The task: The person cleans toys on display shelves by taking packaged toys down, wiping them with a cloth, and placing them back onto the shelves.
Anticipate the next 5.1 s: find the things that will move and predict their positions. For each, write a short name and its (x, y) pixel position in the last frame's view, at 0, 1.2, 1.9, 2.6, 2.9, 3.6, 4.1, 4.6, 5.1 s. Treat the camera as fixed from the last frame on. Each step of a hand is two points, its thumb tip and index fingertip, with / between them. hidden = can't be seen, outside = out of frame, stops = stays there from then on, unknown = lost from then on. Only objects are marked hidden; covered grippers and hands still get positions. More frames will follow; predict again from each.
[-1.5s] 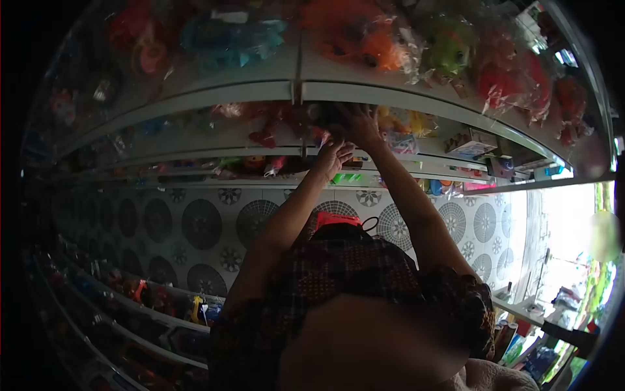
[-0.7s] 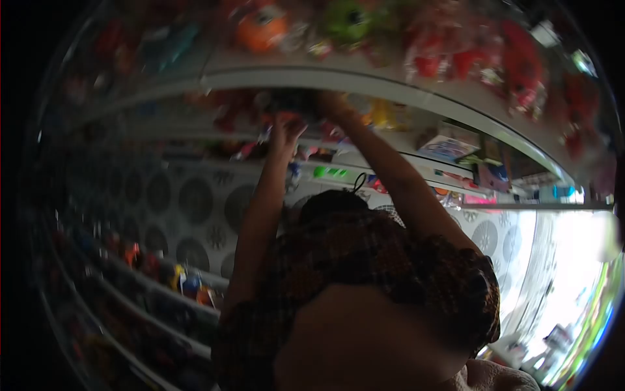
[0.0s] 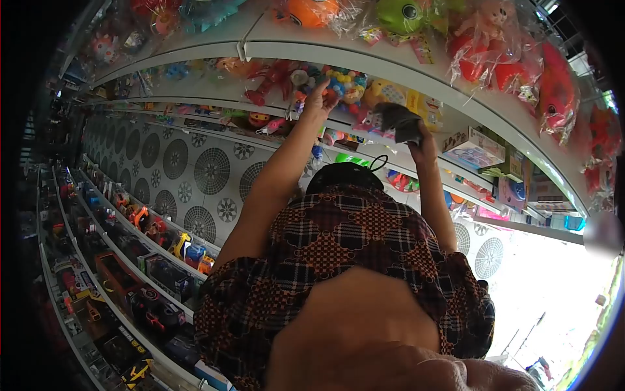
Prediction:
dark gray cloth: (400, 121) (396, 94) (340, 98) (431, 166) (430, 159) (415, 106) (439, 121) (392, 107) (399, 100)
bag of small multicolored balls: (344, 86) (298, 134) (305, 131) (341, 90) stops
left hand: (327, 77)/(329, 84) (276, 150)/(279, 141) (287, 147)/(289, 138) (328, 87)/(326, 94) (329, 95)/(324, 104) (364, 124)/(362, 121) (367, 120)/(364, 120) (379, 132)/(377, 127) (375, 129)/(366, 122)
right hand: (416, 121)/(408, 113) (411, 81)/(399, 75) (354, 106)/(353, 103) (454, 167)/(441, 162) (452, 159)/(438, 155) (414, 110)/(412, 97) (430, 136)/(430, 126) (389, 125)/(383, 112) (391, 118)/(388, 103)

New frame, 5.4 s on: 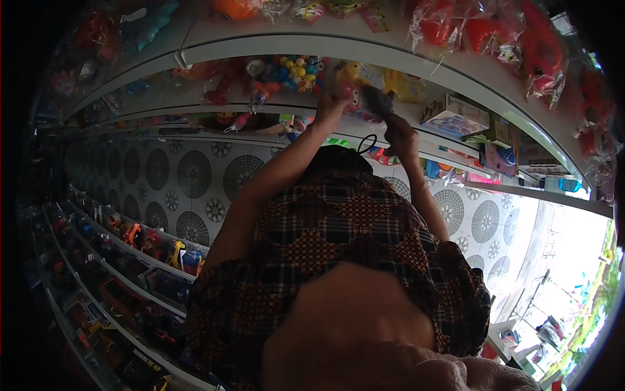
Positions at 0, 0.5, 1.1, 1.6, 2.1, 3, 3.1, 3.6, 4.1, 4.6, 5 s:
dark gray cloth: (379, 106) (403, 129) (370, 116) (390, 135) (352, 132) (246, 91) (262, 84) (293, 116) (406, 155) (421, 166) (420, 160)
bagged rattle with orange and purple balls: (260, 79) (260, 79) (260, 79) (260, 79) (258, 70) (222, 102) (224, 106) (272, 90) hidden hidden hidden
bagged pink and orange toy phone: (355, 88) (367, 83) (359, 79) (358, 87) stops
left hand: (352, 100)/(346, 93) (349, 79)/(344, 65) (345, 84)/(330, 75) (281, 89)/(266, 82) (266, 68)/(254, 66) (208, 95)/(218, 85) (206, 99)/(220, 89) (260, 70)/(267, 63) (335, 37)/(342, 28) (351, 39)/(361, 32) (360, 45)/(368, 37)
right hand: (393, 132)/(389, 121) (417, 128)/(413, 114) (379, 109)/(363, 103) (402, 132)/(386, 123) (356, 122)/(351, 115) (252, 85)/(249, 72) (264, 75)/(266, 62) (299, 100)/(290, 95) (417, 154)/(411, 140) (430, 164)/(425, 155) (427, 157)/(422, 148)

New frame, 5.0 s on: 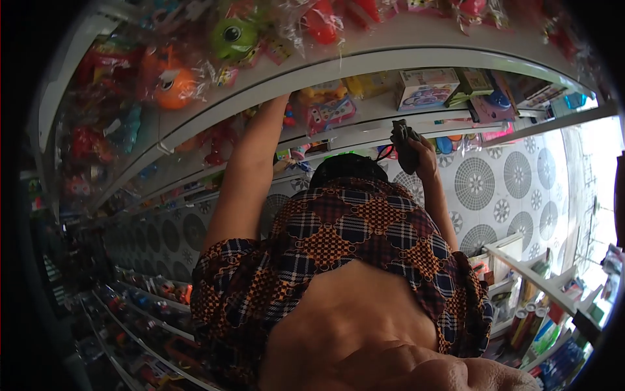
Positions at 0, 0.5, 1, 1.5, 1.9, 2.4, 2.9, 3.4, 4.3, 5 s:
dark gray cloth: (405, 147) (392, 142) (352, 136) (250, 157) (224, 147) (210, 169) (222, 164) (240, 174) (276, 159) (132, 104)
bag of small multicolored balls: (289, 113) (253, 123) (256, 118) stops
bagged red toy lobster: (219, 143) (219, 143) (220, 135) (227, 132) (228, 148) (236, 139) (228, 134) (227, 133) (204, 146) (204, 146)
left hand: (307, 65)/(310, 54) (280, 96)/(271, 87) (212, 155)/(199, 167) (219, 153)/(215, 156) (218, 171)/(217, 171) (226, 175)/(223, 167) (215, 158)/(213, 152) (214, 157)/(212, 155) (188, 97)/(138, 93) (172, 122)/(124, 126)
right hand: (411, 140)/(403, 133) (397, 134)/(388, 128) (355, 130)/(349, 124) (249, 153)/(248, 145) (219, 146)/(220, 135) (225, 172)/(212, 170) (236, 174)/(224, 167) (244, 176)/(239, 163) (277, 150)/(278, 130) (154, 120)/(131, 103)

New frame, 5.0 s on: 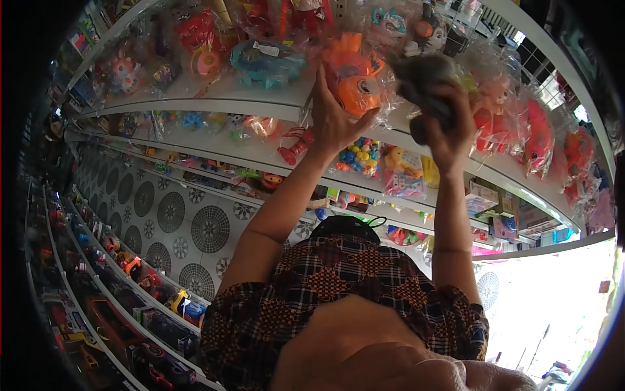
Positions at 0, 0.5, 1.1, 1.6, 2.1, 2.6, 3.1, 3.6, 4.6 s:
dark gray cloth: (426, 86) (346, 38) (460, 113) (436, 90) (434, 93) (458, 138) (376, 104) (237, 33) (419, 231)
bagged green toy fish: (441, 92) (441, 92) (441, 92) (452, 87) (452, 85) (444, 95) stops
bagged blue toy animal: (267, 64) (267, 64) (267, 64) (267, 64) (267, 64) (267, 64) (263, 65) (248, 74) (316, 71)
left hand: (378, 113)/(322, 65) (371, 109)/(325, 68) (377, 107)/(346, 72) (429, 123)/(435, 91) (424, 125)/(434, 99) (386, 138)/(397, 119) (278, 91)/(277, 74) (305, 99)/(301, 83) (329, 140)/(315, 121)
right hand: (425, 113)/(435, 88) (372, 48)/(349, 41) (477, 120)/(475, 93) (450, 101)/(444, 79) (451, 114)/(448, 91) (469, 138)/(469, 118) (395, 98)/(392, 76) (255, 58)/(236, 48) (417, 223)/(414, 213)

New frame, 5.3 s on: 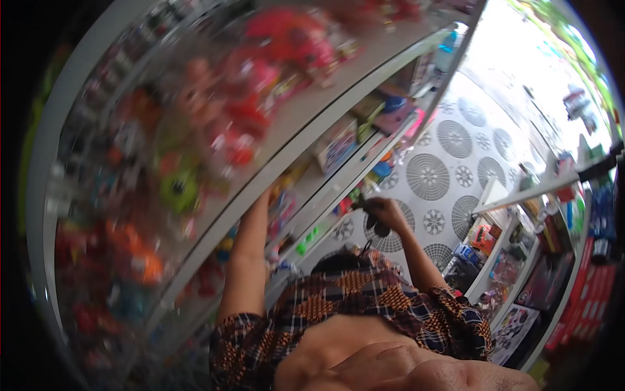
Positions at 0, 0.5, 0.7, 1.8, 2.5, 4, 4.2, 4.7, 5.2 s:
dark gray cloth: (375, 217) (374, 230) (366, 230) (327, 227) (375, 228) (374, 169) (329, 174) (289, 191) (305, 166)
bagged yellow toy phone: (291, 176) (291, 176) (291, 176) (293, 224) (286, 169) (281, 172) stops
white and pink toy box: (336, 145) (336, 145) (336, 145) (336, 145) (336, 145) (336, 152) (341, 153) (307, 166) (304, 197)
left hand: (304, 152)/(297, 135) (294, 186)/(291, 168) (286, 162)/(283, 149) (276, 232)/(279, 219) (274, 156)/(268, 145) (327, 165)/(315, 167) (325, 171)/(315, 170) (283, 194)/(277, 191) (294, 215)/(282, 206)
right hand: (370, 208)/(367, 206) (374, 229)/(370, 219) (365, 225)/(361, 218) (302, 215)/(293, 208) (378, 221)/(365, 212) (372, 162)/(366, 152) (337, 180)/(331, 165) (301, 198)/(286, 191) (319, 188)/(309, 178)

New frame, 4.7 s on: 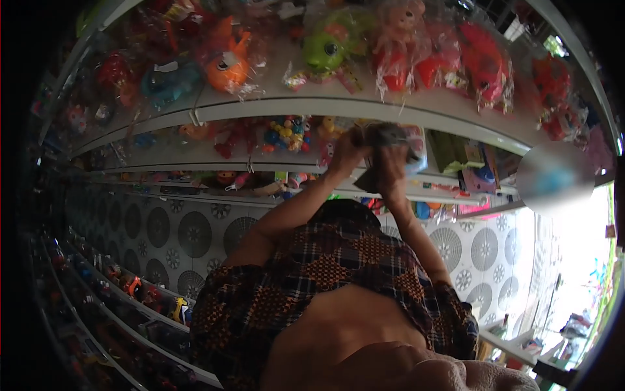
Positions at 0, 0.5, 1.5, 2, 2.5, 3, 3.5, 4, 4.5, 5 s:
dark gray cloth: (383, 149) (417, 146) (414, 282) (440, 291) (417, 335) (403, 329) (371, 317) (346, 289) (323, 262) (320, 269)
white and pink toy box: (402, 149) (376, 166) (411, 142) (394, 138) (394, 138) hidden hidden hidden hidden hidden
left hand: (373, 147)/(369, 140) (366, 170)/(363, 153) (410, 154)/(406, 129) (419, 202)/(420, 175) (458, 285)/(464, 281) (446, 289)/(442, 281) (428, 302)/(428, 295) (451, 285)/(447, 284) (425, 304)/(424, 309) (412, 300)/(412, 304)
right hand: (384, 164)/(383, 147) (408, 172)/(411, 157) (422, 286)/(429, 280) (447, 292)/(451, 286) (422, 336)/(427, 335) (399, 337)/(408, 336) (356, 306)/(350, 305) (341, 319)/(344, 312) (327, 270)/(322, 267) (315, 279)/(315, 272)

